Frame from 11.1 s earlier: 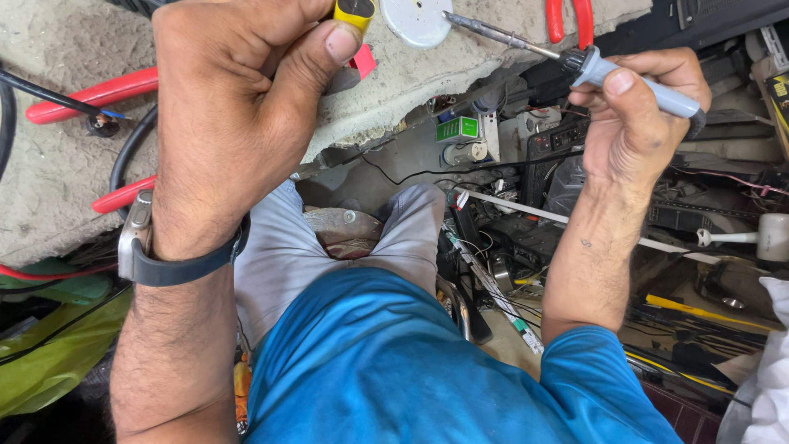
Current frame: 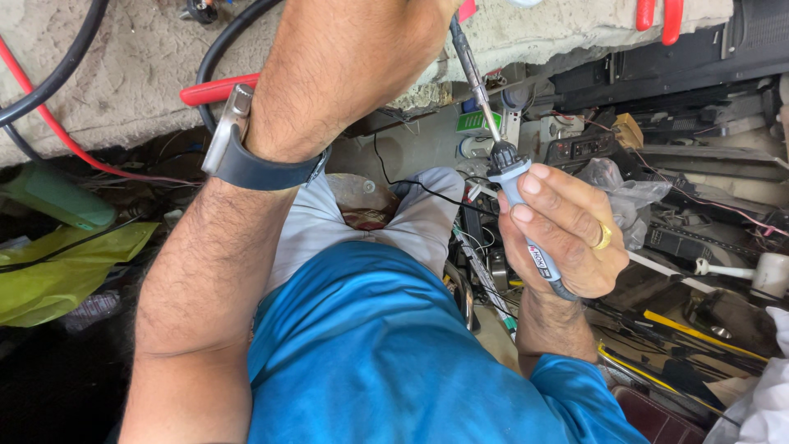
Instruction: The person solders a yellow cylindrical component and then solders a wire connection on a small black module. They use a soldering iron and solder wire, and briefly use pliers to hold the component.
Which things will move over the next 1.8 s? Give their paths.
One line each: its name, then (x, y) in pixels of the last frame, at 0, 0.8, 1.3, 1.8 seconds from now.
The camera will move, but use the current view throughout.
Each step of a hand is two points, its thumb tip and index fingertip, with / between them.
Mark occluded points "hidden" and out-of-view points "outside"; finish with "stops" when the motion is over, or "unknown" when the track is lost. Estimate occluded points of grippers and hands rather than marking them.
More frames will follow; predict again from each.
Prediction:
soldering iron with grey handle: (507, 164) (528, 179) outside hidden
right hand: (499, 190)/(517, 209) (519, 204)/(546, 222) outside unknown

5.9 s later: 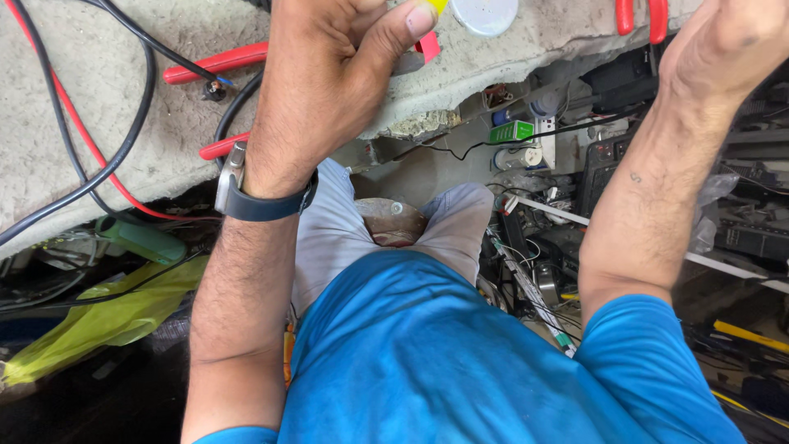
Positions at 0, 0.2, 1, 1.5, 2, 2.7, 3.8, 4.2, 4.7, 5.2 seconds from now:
yellow cylindrical capacitor: (438, 6) (443, 3) outside outside outside outside outside outside outside outside
left hand: (421, 14)/(386, 52) (429, 16)/(412, 31) outside outside outside outside outside outside outside outside

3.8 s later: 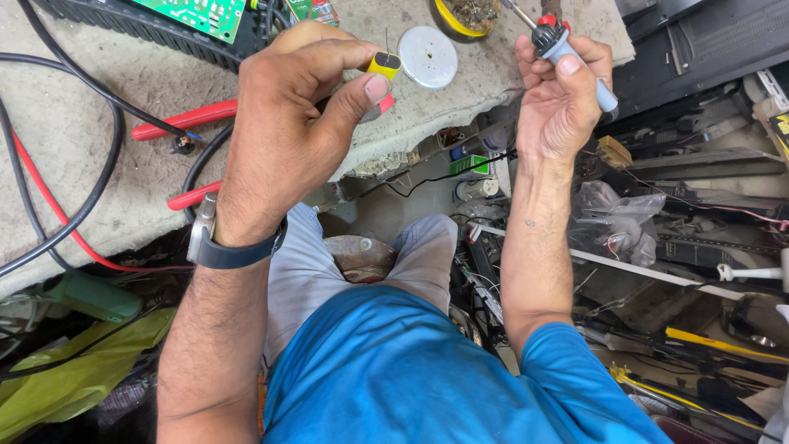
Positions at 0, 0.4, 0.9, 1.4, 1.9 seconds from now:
yellow cylindrical capacitor: (385, 65) (391, 77) (399, 82) (399, 85) (402, 95)
soldering iron with grey handle: (550, 41) (545, 52) (546, 55) (544, 57) (547, 63)
left hand: (381, 82)/(373, 61) (385, 94)/(380, 70) (393, 99)/(389, 76) (388, 106)/(389, 78) (399, 110)/(398, 88)
right hand: (569, 62)/(574, 45) (565, 72)/(569, 56) (566, 73)/(567, 60) (566, 75)/(568, 62) (570, 81)/(572, 67)

